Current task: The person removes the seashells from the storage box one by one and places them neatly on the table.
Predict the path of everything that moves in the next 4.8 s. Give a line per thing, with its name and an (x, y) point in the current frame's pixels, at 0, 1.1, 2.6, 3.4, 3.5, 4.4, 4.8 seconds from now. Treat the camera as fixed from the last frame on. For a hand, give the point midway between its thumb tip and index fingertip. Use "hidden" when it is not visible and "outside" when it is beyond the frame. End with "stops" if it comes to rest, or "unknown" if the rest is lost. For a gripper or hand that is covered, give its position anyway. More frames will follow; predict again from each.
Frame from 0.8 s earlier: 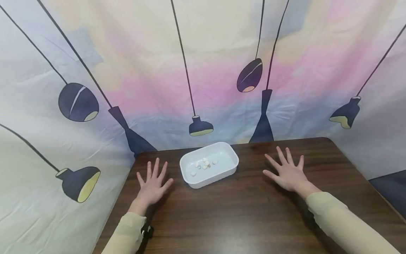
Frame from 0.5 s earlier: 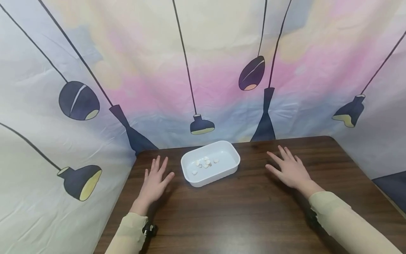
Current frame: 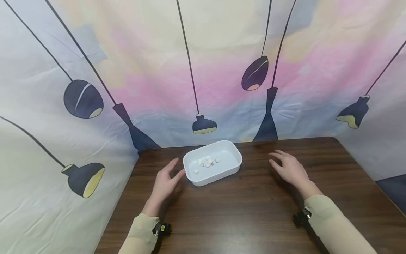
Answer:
left hand: (176, 164) (185, 170) (188, 167) stops
right hand: (266, 158) (253, 160) (215, 162) (212, 163) (212, 163) (209, 164) (208, 164)

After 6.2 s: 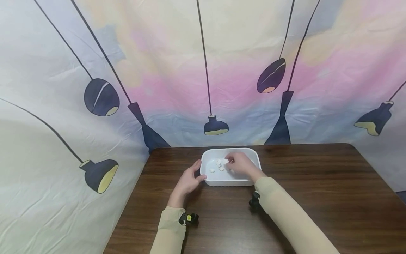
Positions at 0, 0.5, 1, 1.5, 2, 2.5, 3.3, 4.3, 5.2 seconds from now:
white seashell: (226, 162) (237, 157) (267, 163) (272, 179) (271, 184) stops
right hand: (221, 163) (233, 159) (263, 164) (268, 180) (266, 186) (266, 187) (266, 186) (266, 186) (248, 164)

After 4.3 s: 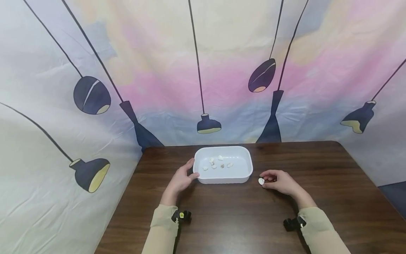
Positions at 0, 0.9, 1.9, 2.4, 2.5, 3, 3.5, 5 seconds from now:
right hand: (257, 183) (240, 161) (215, 160) (219, 162) (219, 163) (212, 163) stops

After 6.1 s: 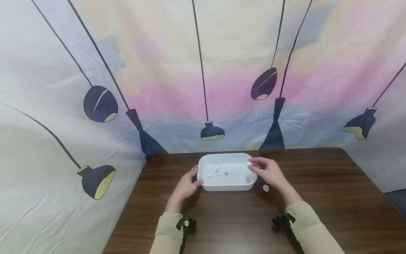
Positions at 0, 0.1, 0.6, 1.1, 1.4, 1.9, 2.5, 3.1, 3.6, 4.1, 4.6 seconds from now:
white seashell: (249, 163) (255, 165) (269, 174) (272, 184) (271, 185) stops
right hand: (245, 165) (250, 166) (264, 175) (266, 187) stops

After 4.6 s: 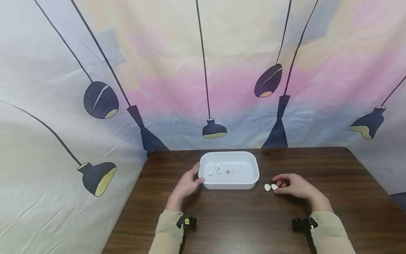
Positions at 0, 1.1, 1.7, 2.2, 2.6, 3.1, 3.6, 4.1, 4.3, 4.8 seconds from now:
right hand: (269, 188) (269, 189) (260, 170) (221, 168) (212, 166) (212, 168) stops

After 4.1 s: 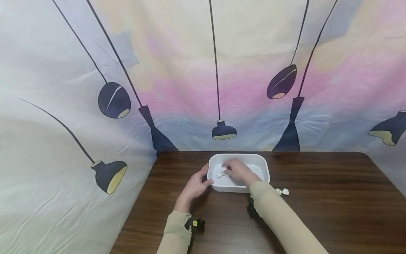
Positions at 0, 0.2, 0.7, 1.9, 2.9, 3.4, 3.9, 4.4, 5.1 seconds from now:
white seashell: (224, 169) (224, 169) (224, 169) (228, 166) (252, 167) (273, 171) (287, 178) (293, 189) (291, 189)
right hand: (218, 170) (218, 171) (219, 171) (222, 166) (247, 168) (268, 171) (282, 179) (287, 190) (285, 191)

